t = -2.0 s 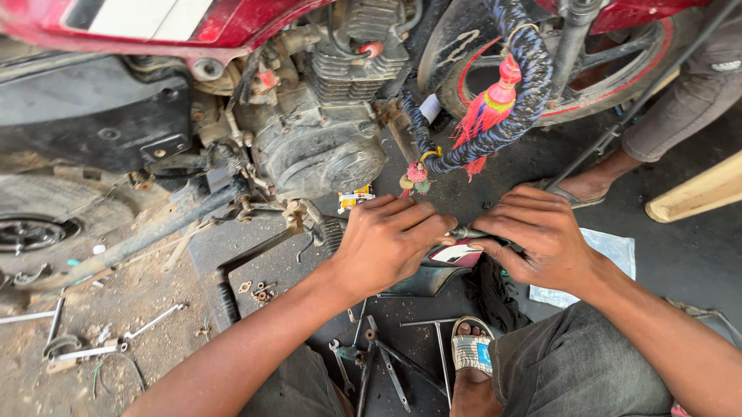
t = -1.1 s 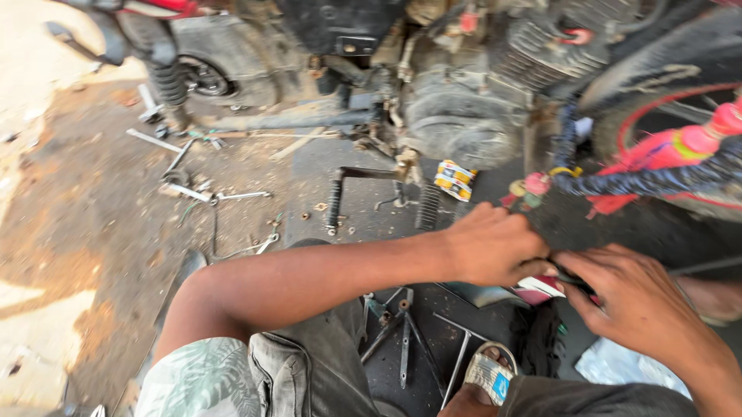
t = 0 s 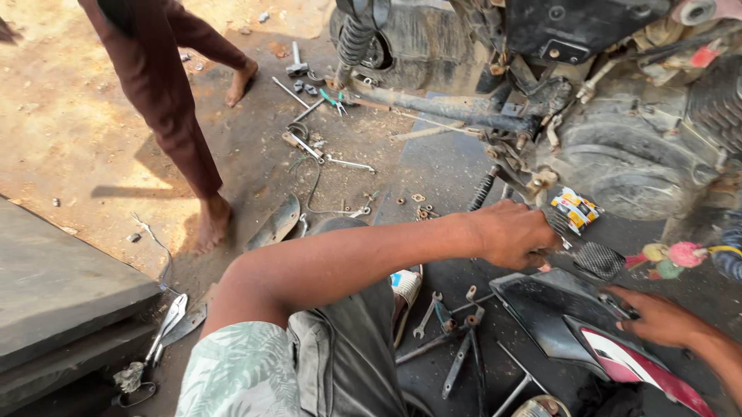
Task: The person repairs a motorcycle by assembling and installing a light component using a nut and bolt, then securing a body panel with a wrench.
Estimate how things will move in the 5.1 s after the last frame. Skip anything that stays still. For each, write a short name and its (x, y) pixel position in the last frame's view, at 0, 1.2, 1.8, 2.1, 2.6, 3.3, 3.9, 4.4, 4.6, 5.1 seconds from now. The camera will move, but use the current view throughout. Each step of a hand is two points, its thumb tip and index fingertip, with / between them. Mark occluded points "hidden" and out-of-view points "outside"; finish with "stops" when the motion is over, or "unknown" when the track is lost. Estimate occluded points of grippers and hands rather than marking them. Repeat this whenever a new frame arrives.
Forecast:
plastic-wrapped indicator light with wires: hidden hidden hidden hidden hidden outside (576, 215) (621, 254) (629, 255) (591, 242)
right hand: (621, 328)/(601, 286) (637, 278)/(634, 251) (646, 297)/(640, 264) (658, 304)/(651, 271) (708, 310)/(713, 278) (706, 326)/(703, 284) (737, 319)/outside (704, 335)/outside (717, 334)/outside (644, 249)/(667, 235)

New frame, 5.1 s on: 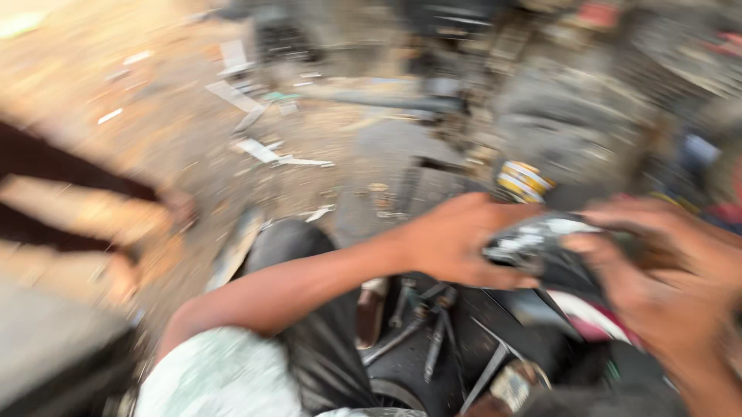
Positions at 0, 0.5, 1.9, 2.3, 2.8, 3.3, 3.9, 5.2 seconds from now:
plastic-wrapped indicator light with wires: (536, 240) (507, 166) (530, 182) (563, 167) (600, 173) (614, 172) (599, 250) (602, 270)
left hand: (525, 288)/(544, 220) (492, 211)/(487, 161) (547, 207)/(533, 196) (572, 203)/(554, 178) (607, 201)/(589, 169) (611, 193)/(595, 161) (628, 279)/(608, 257) (646, 238)/(626, 271)
right hand: (583, 240)/(601, 223) (543, 166)/(542, 173) (594, 173)/(594, 177) (613, 166)/(613, 176) (639, 186)/(660, 191) (613, 237)/(633, 230) (719, 265)/(736, 261) (689, 270)/(672, 287)

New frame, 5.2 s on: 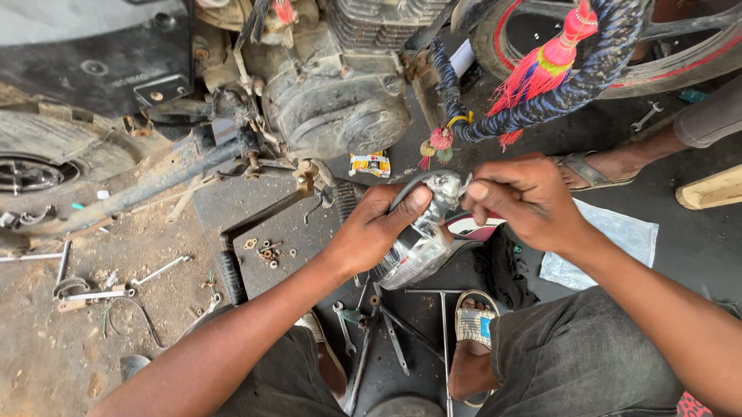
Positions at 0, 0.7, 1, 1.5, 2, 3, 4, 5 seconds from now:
plastic-wrapped indicator light with wires: (422, 232) (420, 235) (415, 230) (411, 236) (453, 275) (430, 222) (399, 209) (433, 150)
left hand: (425, 194)/(438, 218) (434, 218)/(452, 212) (422, 209)/(444, 204) (430, 223)/(437, 221) (459, 305)/(442, 265) (433, 257)/(413, 209) (401, 171)/(414, 175) (396, 167)/(401, 151)
right hand: (471, 191)/(473, 207) (468, 191)/(479, 192) (471, 163)/(480, 172) (479, 169)/(487, 173) (502, 128)/(506, 139) (441, 207)/(446, 195) (424, 222)/(422, 153) (453, 182)/(435, 118)

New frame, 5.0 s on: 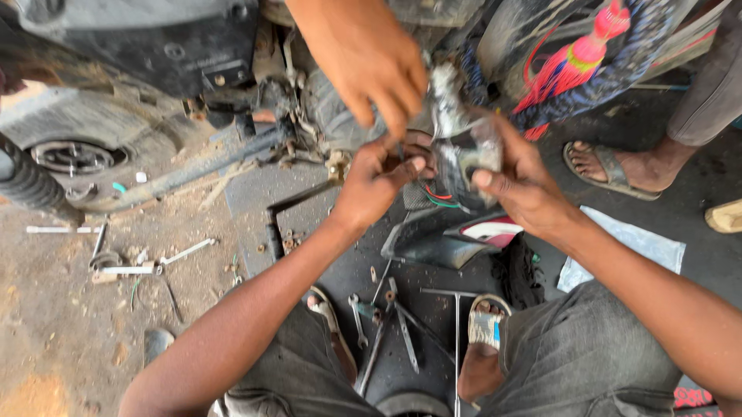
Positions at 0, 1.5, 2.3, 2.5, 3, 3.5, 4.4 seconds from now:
small green-handled tool: (366, 310) (366, 310) (366, 310) (364, 293) (370, 291) (365, 290) (404, 246)
left hand: (423, 160)/(429, 145) (387, 246)/(391, 214) (406, 265)/(409, 240) (407, 264)/(409, 239) (409, 257)/(410, 233) (410, 251)/(407, 229) (386, 253)/(382, 240)
right hand: (480, 175)/(466, 114) (449, 252)/(430, 230) (379, 312)/(388, 287) (386, 319)/(392, 299) (390, 301)/(395, 288) (377, 305)/(377, 283) (410, 247)/(414, 238)

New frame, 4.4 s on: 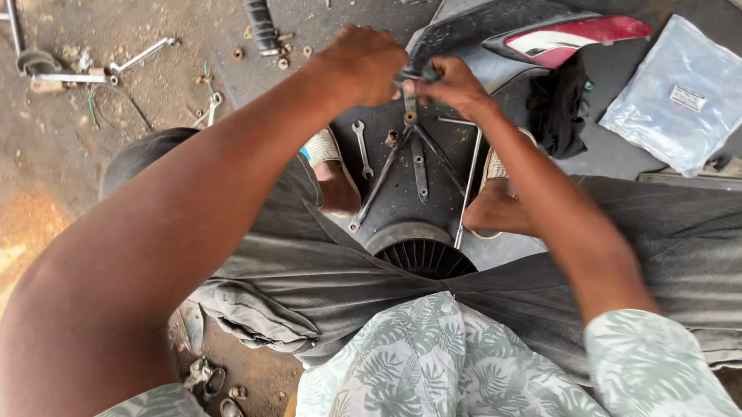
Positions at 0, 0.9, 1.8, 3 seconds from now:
small green-handled tool: (415, 76) hidden (382, 126) (377, 123)
left hand: (382, 94)/(378, 75) (422, 114)/(417, 92) (447, 102)/(445, 77) (437, 101)/(435, 72)
right hand: (412, 88)/(419, 77) (415, 125)/(414, 100) (401, 134)/(380, 106) (408, 128)/(390, 111)

